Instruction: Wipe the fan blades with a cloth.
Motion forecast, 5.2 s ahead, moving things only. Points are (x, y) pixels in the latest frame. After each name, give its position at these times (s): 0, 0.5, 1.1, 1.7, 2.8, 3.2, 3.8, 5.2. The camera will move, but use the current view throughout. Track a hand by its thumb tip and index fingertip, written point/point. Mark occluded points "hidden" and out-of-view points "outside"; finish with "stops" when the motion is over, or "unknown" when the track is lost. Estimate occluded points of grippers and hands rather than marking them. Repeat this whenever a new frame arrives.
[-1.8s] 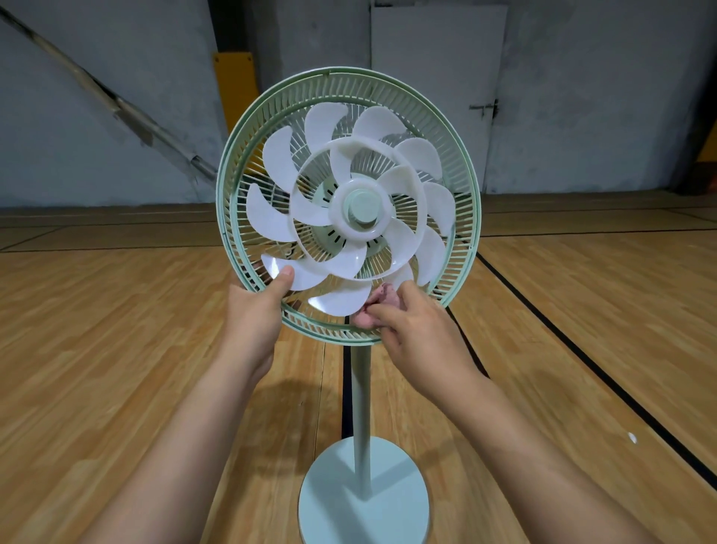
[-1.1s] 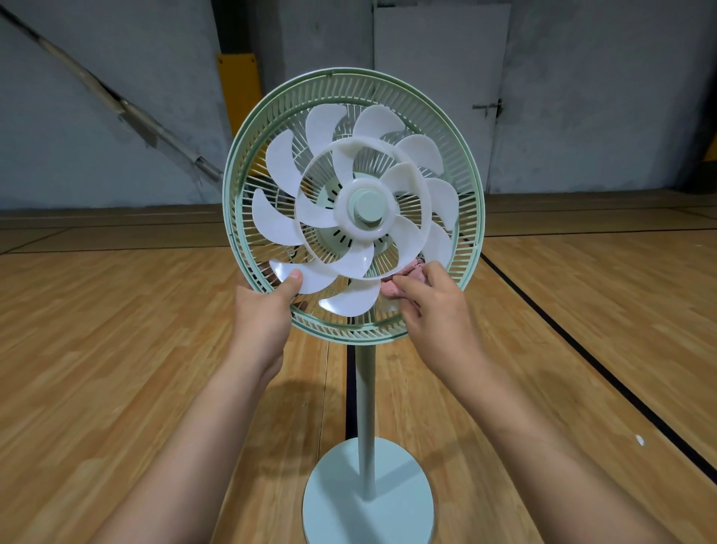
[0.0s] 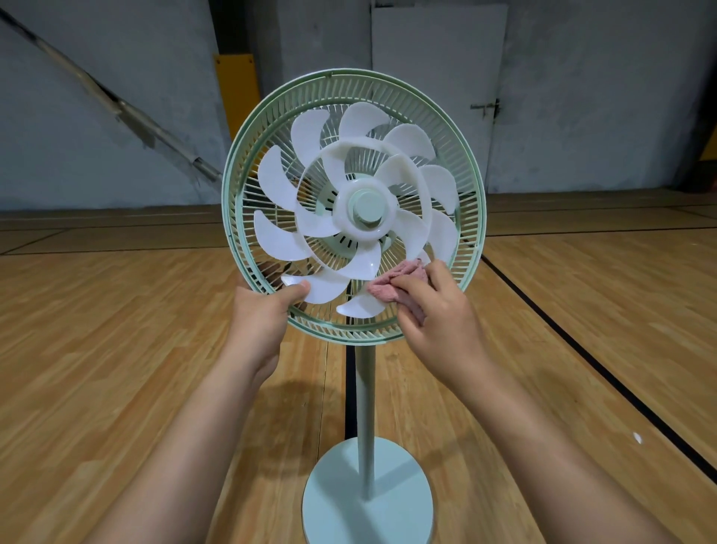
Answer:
pink cloth: (398, 282) (419, 271) (397, 295) (415, 278) (441, 270) (450, 264) (393, 296) (447, 259)
left hand: (307, 289)/(300, 271) (286, 257)/(280, 255) (292, 275)/(278, 262) (296, 276)/(281, 263) (306, 283)/(297, 263) (295, 273)/(285, 261) (300, 281)/(289, 267) (298, 286)/(284, 265)
right hand: (404, 302)/(392, 281) (424, 294)/(414, 274) (400, 307)/(383, 307) (414, 288)/(409, 282) (452, 282)/(442, 278) (454, 275)/(450, 271) (395, 309)/(384, 308) (455, 275)/(439, 262)

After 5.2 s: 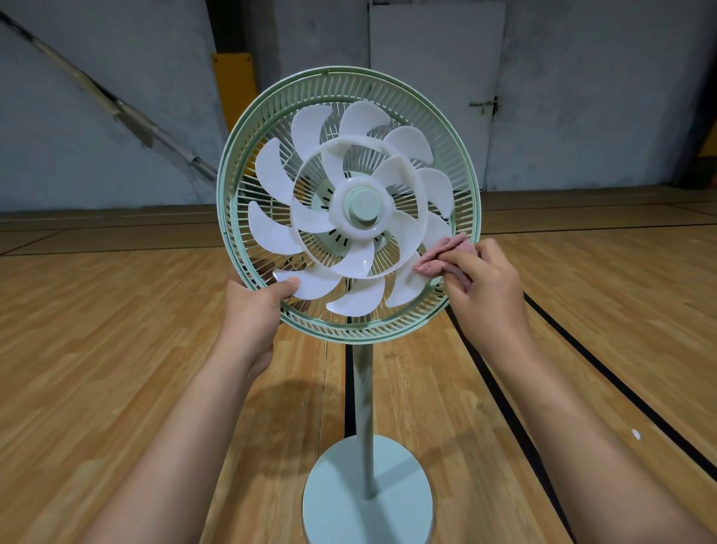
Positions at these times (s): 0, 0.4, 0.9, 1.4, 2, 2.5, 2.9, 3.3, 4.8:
pink cloth: (444, 257) (403, 274) (420, 268) (404, 283) (408, 277) (414, 277) (421, 265) (408, 273) (404, 283)
left hand: (296, 284)/(281, 264) (306, 294)/(292, 268) (296, 275)/(285, 263) (295, 280)/(280, 261) (296, 280)/(282, 263) (294, 278)/(278, 262) (303, 288)/(287, 265) (308, 268)/(291, 255) (295, 277)/(282, 264)
right hand: (451, 273)/(436, 259) (406, 289)/(400, 281) (424, 289)/(414, 277) (410, 300)/(398, 293) (403, 288)/(399, 279) (421, 290)/(409, 280) (427, 279)/(420, 272) (417, 292)/(408, 279) (397, 299)/(388, 285)

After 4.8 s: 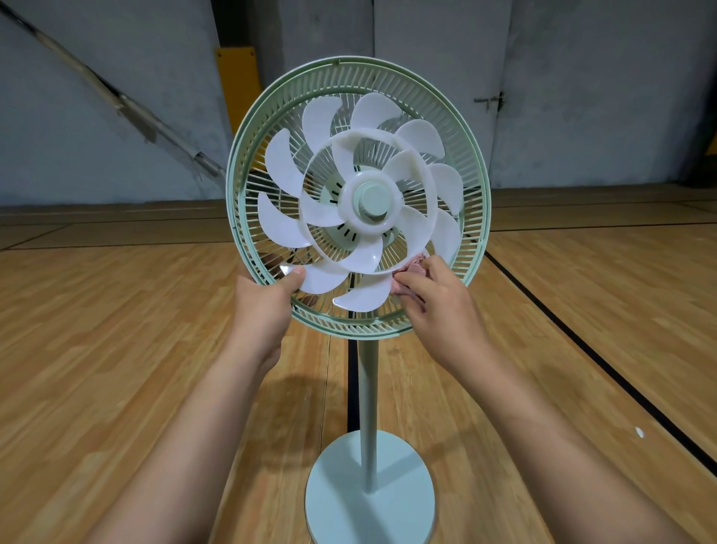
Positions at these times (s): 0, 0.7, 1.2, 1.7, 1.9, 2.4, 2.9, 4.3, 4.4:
pink cloth: (410, 278) (430, 260) (412, 270) (377, 297) (397, 285) (400, 280) (414, 271) (389, 229) (389, 230)
left hand: (300, 271)/(287, 258) (308, 275)/(289, 254) (302, 254)/(288, 246) (305, 265)/(289, 251) (308, 268)/(291, 254) (313, 271)/(295, 251) (314, 272)/(294, 254) (284, 211)/(269, 214) (286, 209)/(271, 210)
right hand: (403, 294)/(394, 280) (433, 272)/(426, 266) (418, 287)/(407, 275) (384, 308)/(373, 306) (408, 299)/(394, 291) (397, 293)/(390, 281) (424, 285)/(411, 272) (397, 246)/(389, 231) (397, 248)/(390, 233)

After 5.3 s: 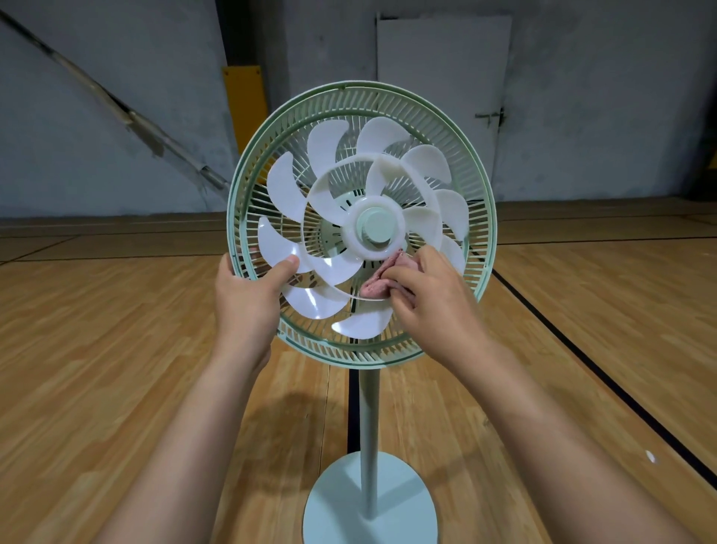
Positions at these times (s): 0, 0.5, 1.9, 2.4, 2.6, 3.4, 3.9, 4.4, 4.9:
pink cloth: (388, 275) (377, 285) (434, 259) (401, 274) (386, 290) (378, 294) (361, 295) (385, 294) (404, 289)
mint green pedestal fan with white blades: (373, 227) (374, 231) (380, 237) stops
left hand: (293, 259)/(269, 247) (294, 267)/(266, 251) (278, 257)/(262, 247) (290, 278)/(269, 254) (292, 280)/(267, 252) (294, 278)/(267, 250) (294, 285)/(267, 251) (254, 247)/(262, 241) (293, 270)/(270, 249)
right hand: (395, 287)/(383, 280) (384, 296)/(370, 295) (437, 273)/(427, 262) (409, 295)/(398, 280) (395, 311)/(384, 296) (382, 314)/(365, 300) (364, 320)/(344, 295) (391, 321)/(375, 298) (418, 308)/(400, 293)

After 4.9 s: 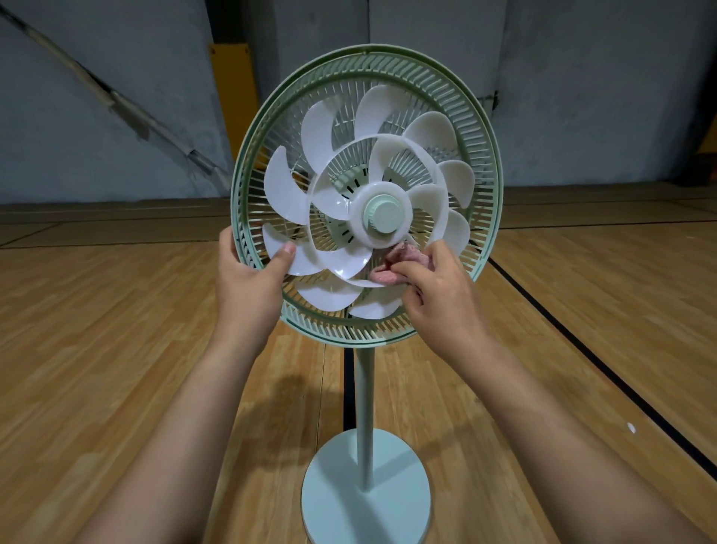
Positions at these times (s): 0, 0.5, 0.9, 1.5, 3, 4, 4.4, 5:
pink cloth: (400, 264) (391, 258) (360, 266) (399, 262) (407, 257) (398, 268) (432, 245) (433, 248)
left hand: (290, 246)/(267, 224) (300, 271)/(265, 229) (301, 270)/(265, 229) (295, 234)/(261, 219) (294, 247)/(270, 222) (308, 253)/(268, 220) (285, 217)/(262, 212) (292, 245)/(270, 223)
right hand: (414, 282)/(396, 268) (397, 285)/(386, 260) (366, 291)/(351, 267) (409, 285)/(394, 273) (418, 277)/(400, 263) (411, 291)/(393, 277) (430, 262)/(423, 254) (429, 271)/(427, 256)

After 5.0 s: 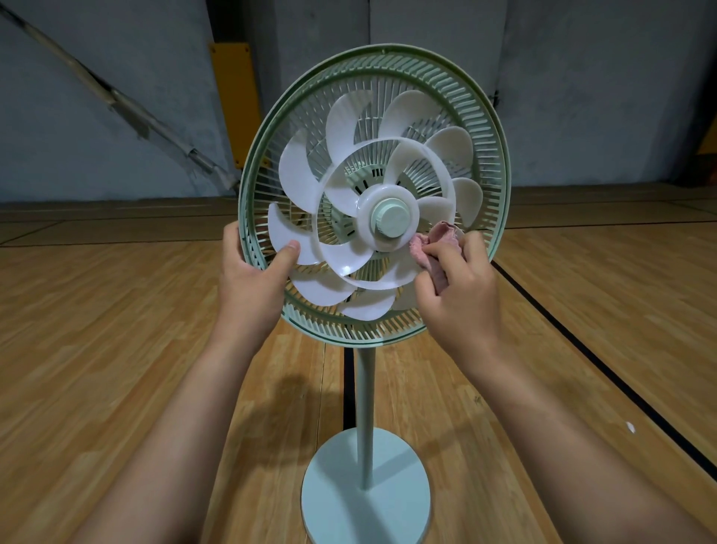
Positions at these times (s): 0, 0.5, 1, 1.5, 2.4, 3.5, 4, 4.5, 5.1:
pink cloth: (435, 247) (414, 255) (374, 296) (392, 267) (420, 253) (436, 248) (431, 247) (398, 268) (418, 260)
left hand: (294, 243)/(271, 221) (296, 245)/(274, 223) (296, 245)/(272, 220) (301, 246)/(275, 219) (297, 250)/(272, 220) (290, 216)/(269, 211) (290, 232)/(270, 218) (296, 239)/(280, 222) (297, 241)/(277, 222)
right hand: (431, 270)/(428, 255) (408, 273)/(404, 261) (362, 283)/(351, 273) (391, 281)/(380, 275) (429, 265)/(416, 258) (436, 268)/(424, 251) (428, 267)/(424, 252) (398, 289)/(383, 272) (430, 278)/(415, 268)

